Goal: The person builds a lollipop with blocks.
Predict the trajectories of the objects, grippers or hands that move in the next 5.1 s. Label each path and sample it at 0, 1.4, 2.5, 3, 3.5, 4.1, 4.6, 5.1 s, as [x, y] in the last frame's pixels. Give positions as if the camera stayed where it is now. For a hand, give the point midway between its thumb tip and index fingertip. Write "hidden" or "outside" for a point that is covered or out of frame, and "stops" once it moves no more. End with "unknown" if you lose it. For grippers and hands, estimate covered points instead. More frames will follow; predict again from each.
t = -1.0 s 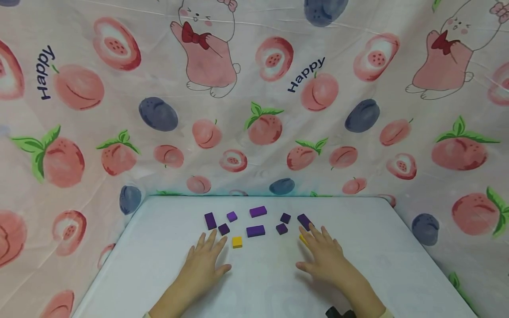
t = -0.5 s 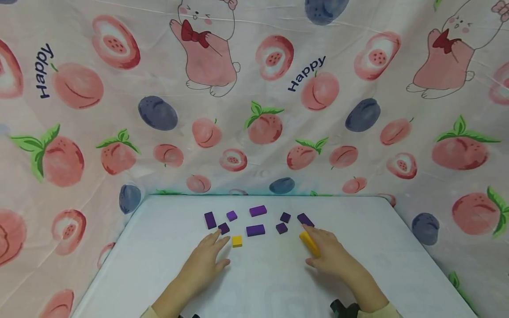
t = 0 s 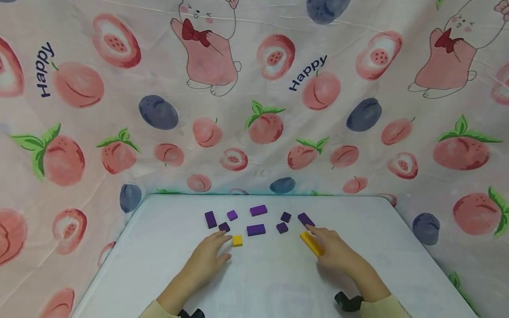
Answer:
long yellow block: [312, 244] [311, 245] [311, 246] [311, 247] [309, 250] [302, 254] [293, 261] [283, 268]
left hand: [233, 246] [238, 245] [239, 242] [239, 241] [239, 242] [241, 242] [243, 244] [246, 246]
right hand: [312, 242] [311, 246] [311, 247] [310, 248] [308, 251] [301, 255] [293, 261] [283, 269]

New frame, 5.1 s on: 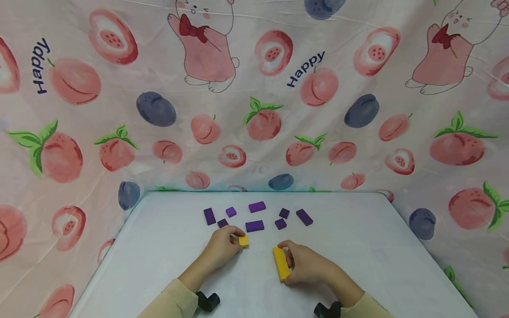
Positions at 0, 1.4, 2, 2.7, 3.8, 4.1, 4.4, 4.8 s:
long yellow block: [282, 263] [267, 273] [267, 272] [265, 273] [261, 273] stops
small yellow square block: [243, 240] [251, 248] [252, 248] [254, 249] [257, 250] stops
left hand: [245, 242] [254, 249] [252, 246] [254, 248] [258, 250] stops
right hand: [281, 264] [266, 273] [271, 273] [269, 275] [265, 276] stops

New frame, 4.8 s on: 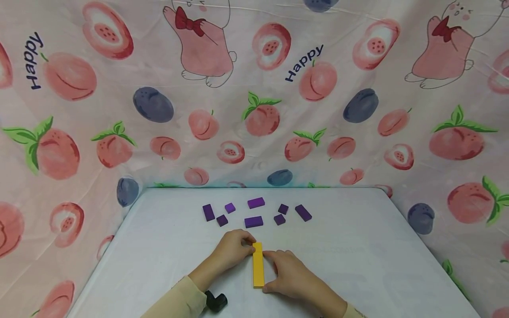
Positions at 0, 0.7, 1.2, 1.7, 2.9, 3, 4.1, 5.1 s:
purple rectangular block: [254, 222] [254, 222] [254, 222] [254, 222] [254, 221] [254, 221] [255, 227] [257, 237]
left hand: [257, 246] [256, 244] [251, 233] [248, 226] [252, 222] [251, 222] [252, 227] [254, 237]

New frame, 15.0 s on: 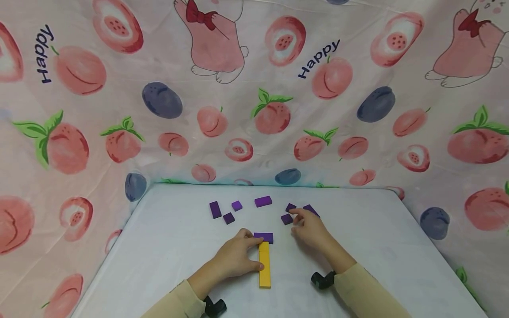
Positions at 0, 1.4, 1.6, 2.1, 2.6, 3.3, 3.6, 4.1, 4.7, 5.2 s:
small dark purple square block: [287, 219] [286, 219] [286, 219] [285, 221] [283, 221] [276, 223] [273, 224] [270, 226] stops
right hand: [292, 219] [288, 219] [288, 220] [288, 220] [286, 221] [279, 223] [276, 224] [273, 227] stops

